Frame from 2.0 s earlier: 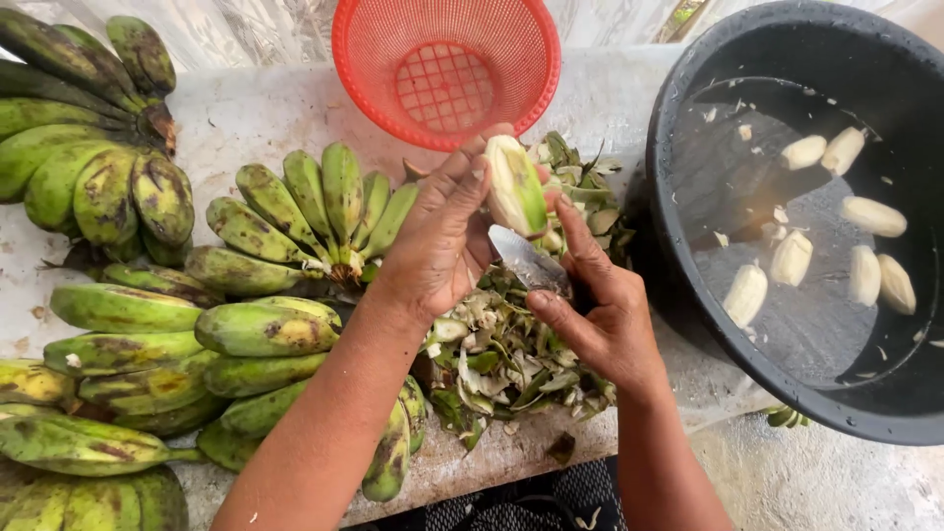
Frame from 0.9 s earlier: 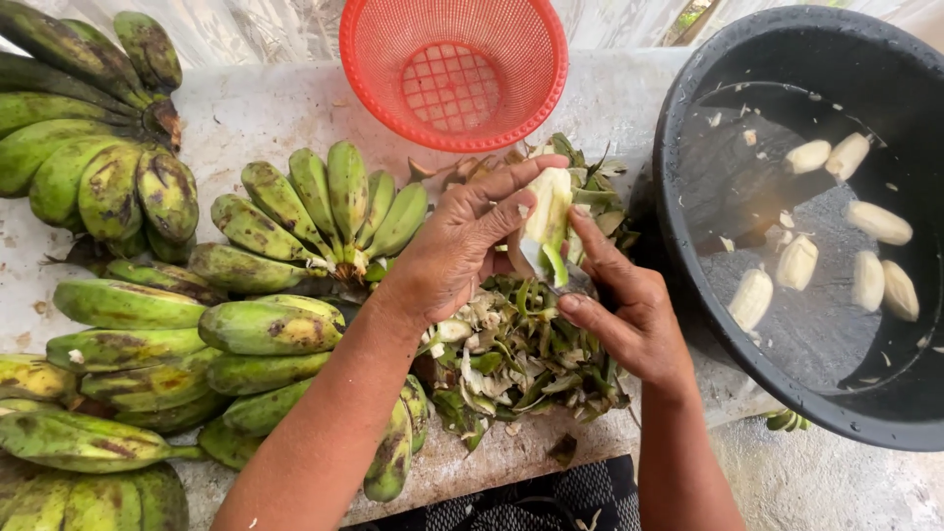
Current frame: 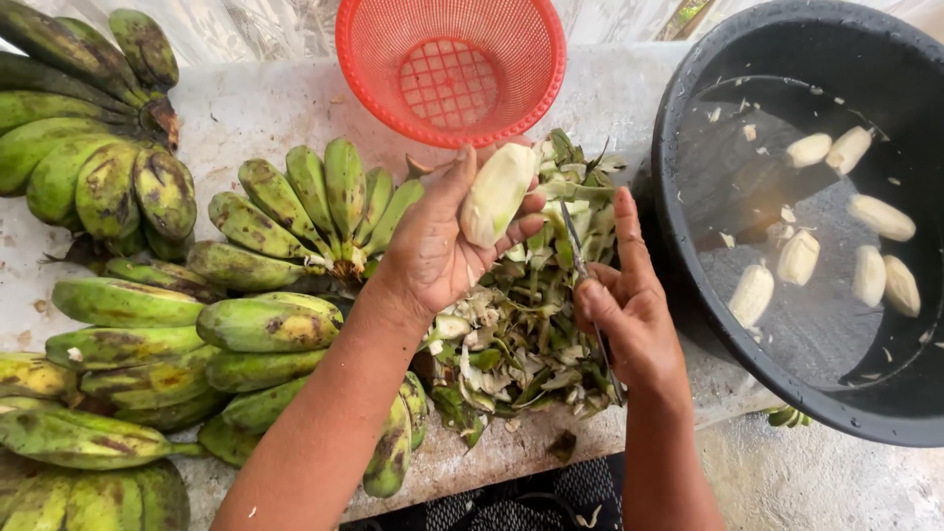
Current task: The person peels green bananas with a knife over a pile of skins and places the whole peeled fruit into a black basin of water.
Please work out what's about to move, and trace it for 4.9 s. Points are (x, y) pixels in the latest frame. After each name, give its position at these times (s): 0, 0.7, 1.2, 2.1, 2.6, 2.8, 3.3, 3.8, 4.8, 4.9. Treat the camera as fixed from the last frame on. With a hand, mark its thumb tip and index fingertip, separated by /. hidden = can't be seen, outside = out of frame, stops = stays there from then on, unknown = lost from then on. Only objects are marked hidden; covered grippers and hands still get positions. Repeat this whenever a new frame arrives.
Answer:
kitchen knife: (588, 292) (560, 216) (495, 275) (559, 226) (562, 217) (517, 250) (540, 225) (550, 221) (554, 218) (536, 228)
peeled pale banana: (497, 193) (501, 205) stops
left hand: (467, 154)/(515, 149) (490, 164)/(520, 159) (491, 164)/(520, 158) (487, 169)/(519, 160) (487, 170)/(520, 165) (489, 169)/(518, 161) (494, 170)/(523, 160) (495, 175)/(520, 167) (478, 165)/(514, 164) (480, 166)/(515, 167)
right hand: (582, 287)/(614, 205) (570, 219)/(567, 243) (504, 278)/(510, 301) (563, 227)/(554, 249) (566, 224)/(561, 244) (527, 257)/(529, 278) (545, 235)/(538, 255) (552, 228)/(540, 245) (557, 219)/(539, 231) (541, 234)/(529, 251)

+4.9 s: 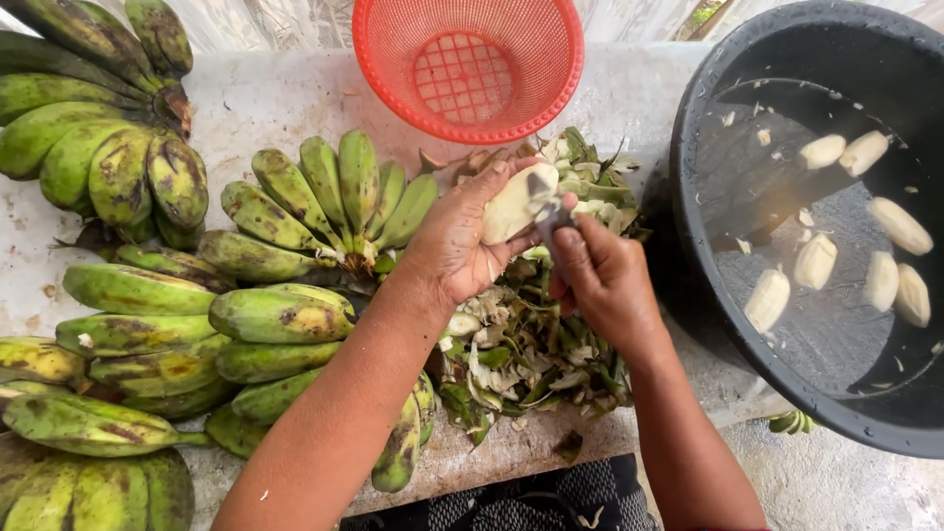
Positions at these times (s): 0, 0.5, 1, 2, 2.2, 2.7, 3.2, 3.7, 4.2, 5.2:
kitchen knife: (555, 224) (577, 212) (540, 233) (574, 206) (545, 226) (559, 212) (533, 243) (577, 207) (585, 207) (576, 232)
peeled pale banana: (518, 202) (515, 199) (512, 201) (516, 204) (516, 203) (514, 206) (512, 201) (518, 211) (521, 203) (520, 225)
left hand: (500, 160)/(534, 162) (504, 164)/(533, 157) (506, 167)/(539, 157) (505, 169)/(532, 160) (506, 167)/(534, 161) (508, 167)/(538, 161) (498, 156)/(529, 155) (514, 168)/(542, 168) (504, 154)/(544, 163) (524, 180)/(555, 191)
right hand: (560, 230)/(546, 247) (583, 214)/(566, 227) (547, 245)/(538, 249) (575, 215)/(562, 235) (553, 236)/(544, 241) (559, 229)/(550, 252) (545, 255)/(536, 266) (581, 210)/(557, 219) (588, 216)/(568, 227) (584, 239)/(571, 261)

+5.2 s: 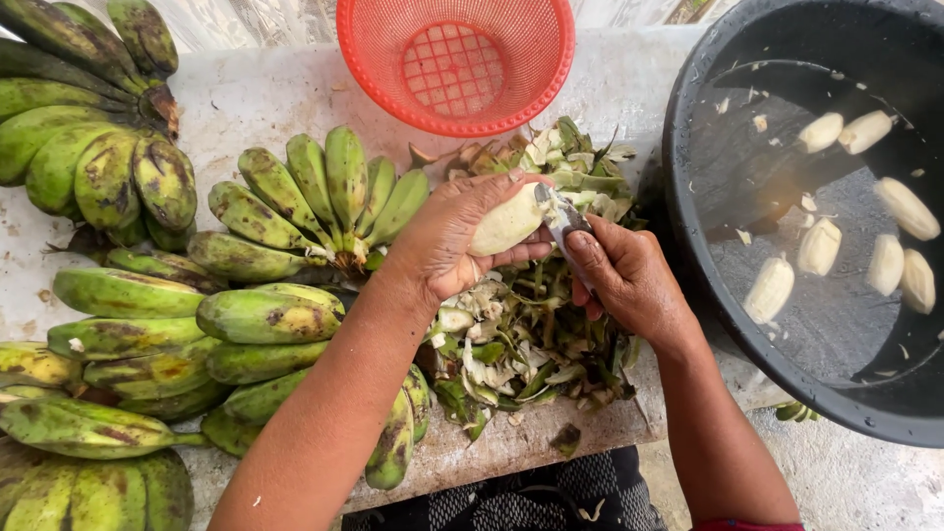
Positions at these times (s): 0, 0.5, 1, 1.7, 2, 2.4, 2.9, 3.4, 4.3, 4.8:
kitchen knife: (566, 226) (561, 229) (550, 230) (544, 221) (527, 232) (495, 251) (503, 263) (545, 218) (543, 213) (512, 258)
peeled pale banana: (509, 220) (506, 221) (502, 214) (493, 211) (495, 208) (498, 199) stops
left hand: (511, 174)/(544, 184) (505, 174)/(538, 181) (502, 172)/(525, 175) (490, 162)/(511, 160) (493, 161)/(522, 161) (491, 158)/(525, 155) (485, 146)/(516, 146) (497, 158)/(523, 149) (492, 148)/(527, 138) (474, 140)/(515, 141)
right hand: (574, 233)/(562, 256) (565, 237)/(552, 260) (554, 225)/(532, 257) (547, 227)/(526, 235) (529, 244)/(515, 243) (514, 253)/(505, 254) (514, 270)/(517, 277) (550, 227)/(543, 256) (548, 226)/(544, 255) (523, 264)/(524, 277)

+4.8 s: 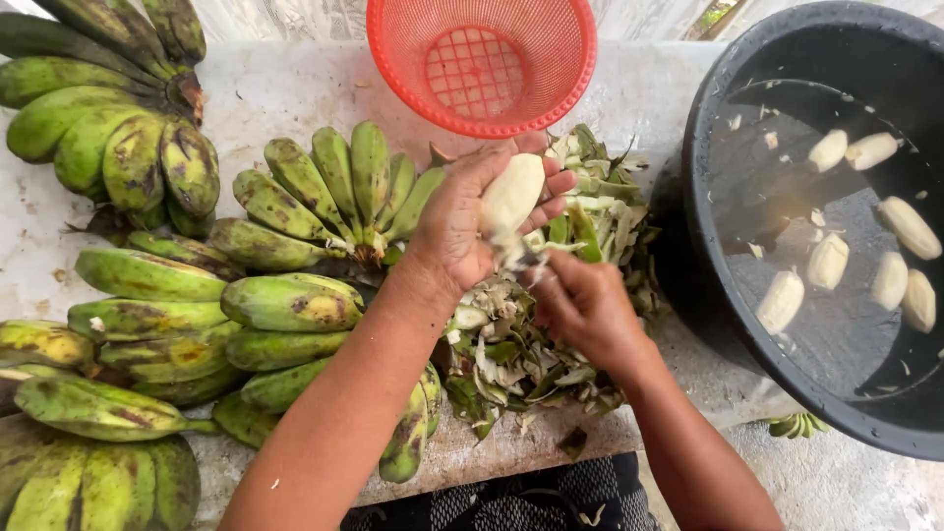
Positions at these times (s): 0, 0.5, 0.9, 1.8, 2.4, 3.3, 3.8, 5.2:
kitchen knife: (525, 258) (556, 212) (529, 229) (573, 216) (571, 201) (548, 211) (512, 241) (592, 222)
left hand: (494, 140)/(534, 142) (512, 148)/(544, 148) (500, 149)/(533, 145) (514, 161)/(536, 157) (522, 151)/(548, 147) (517, 146)/(555, 144) (515, 149)/(555, 144) (513, 140)/(549, 147)
right hand: (537, 264)/(536, 277) (559, 226)/(548, 249) (535, 246)/(537, 243) (579, 213)/(564, 243) (572, 215)/(561, 238) (547, 228)/(540, 230) (528, 253)/(531, 262) (589, 234)/(570, 247)

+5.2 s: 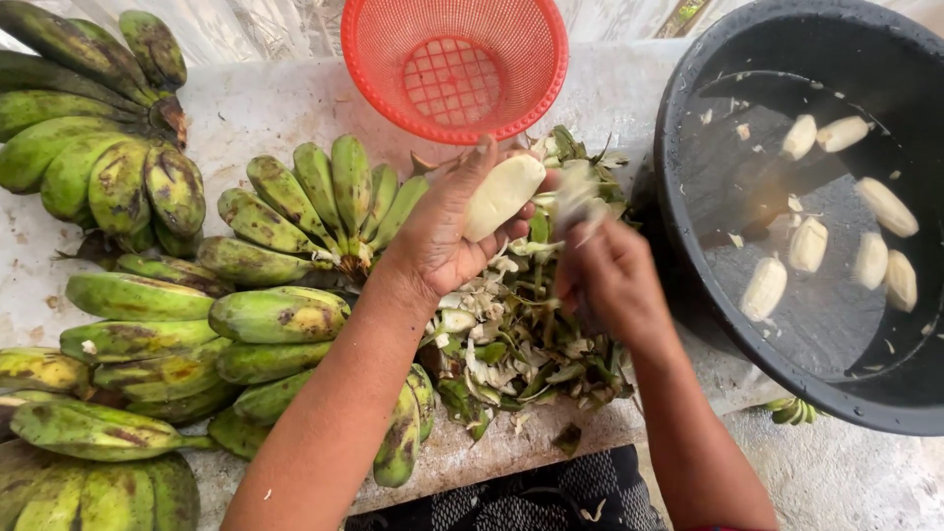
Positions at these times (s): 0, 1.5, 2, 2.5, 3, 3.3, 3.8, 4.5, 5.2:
kitchen knife: (572, 221) (579, 269) (518, 241) (594, 292) (597, 320) (614, 248) (404, 177) (598, 268) (555, 244)
peeled pale banana: (501, 196) (487, 177) (509, 183) (507, 180) (639, 189) (695, 209) (806, 249) stops
green unpeeled banana: (398, 211) (398, 211) (398, 211) (398, 211) (398, 211) (398, 211) (381, 221) (526, 251) (538, 220)
left hand: (486, 144)/(525, 149) (460, 142)/(491, 126) (491, 155)/(517, 151) (485, 158)/(504, 148) (459, 154)/(514, 154) (353, 112)/(373, 118) (335, 147)/(303, 107) (390, 171)/(376, 134) (543, 258)/(537, 187)
right hand: (570, 232)/(552, 246) (565, 280)/(589, 209) (512, 263)/(549, 185) (633, 223)/(574, 198) (654, 222)/(612, 207) (662, 196)/(584, 178) (421, 224)/(399, 191) (533, 273)/(561, 255) (573, 276)/(575, 208)

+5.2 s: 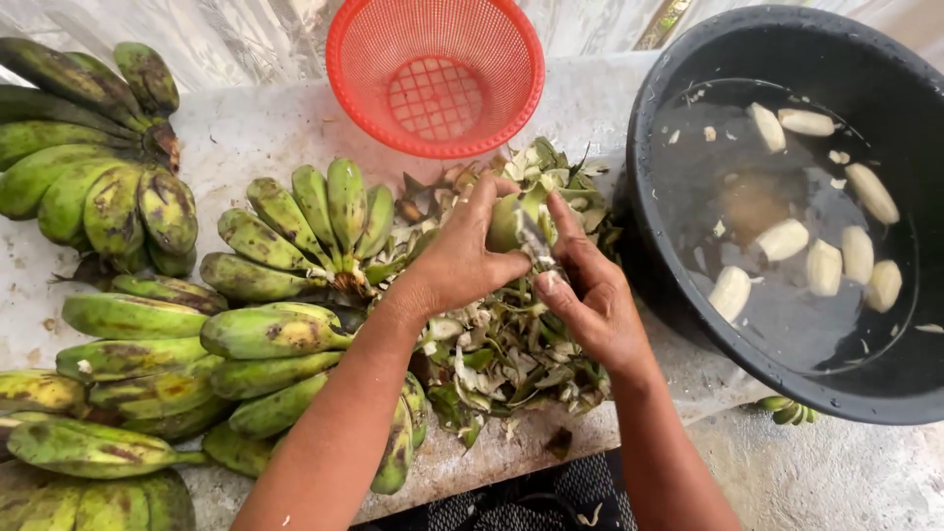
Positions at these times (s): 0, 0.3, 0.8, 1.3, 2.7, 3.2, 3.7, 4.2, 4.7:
kitchen knife: (540, 246) (553, 261) (550, 267) (577, 242) (567, 270) (514, 220) (545, 243) (578, 272) (569, 278)
green unpeeled banana: (518, 221) (534, 238) (533, 245) (530, 217) (463, 167) (485, 175) (491, 178) (464, 183) (492, 190)
left hand: (529, 260)/(522, 191) (537, 287)/(527, 218) (532, 297)/(539, 226) (543, 256)/(549, 204) (461, 157)/(459, 132) (477, 167)/(490, 155) (508, 186)/(495, 143) (465, 165)/(481, 150) (481, 174)/(498, 149)
right hand: (557, 276)/(559, 211) (559, 292)/(552, 215) (560, 282)/(544, 231) (610, 231)/(572, 196) (566, 244)/(571, 184) (511, 249)/(543, 176) (558, 215)/(554, 180) (594, 231)/(581, 186) (558, 260)/(570, 195)

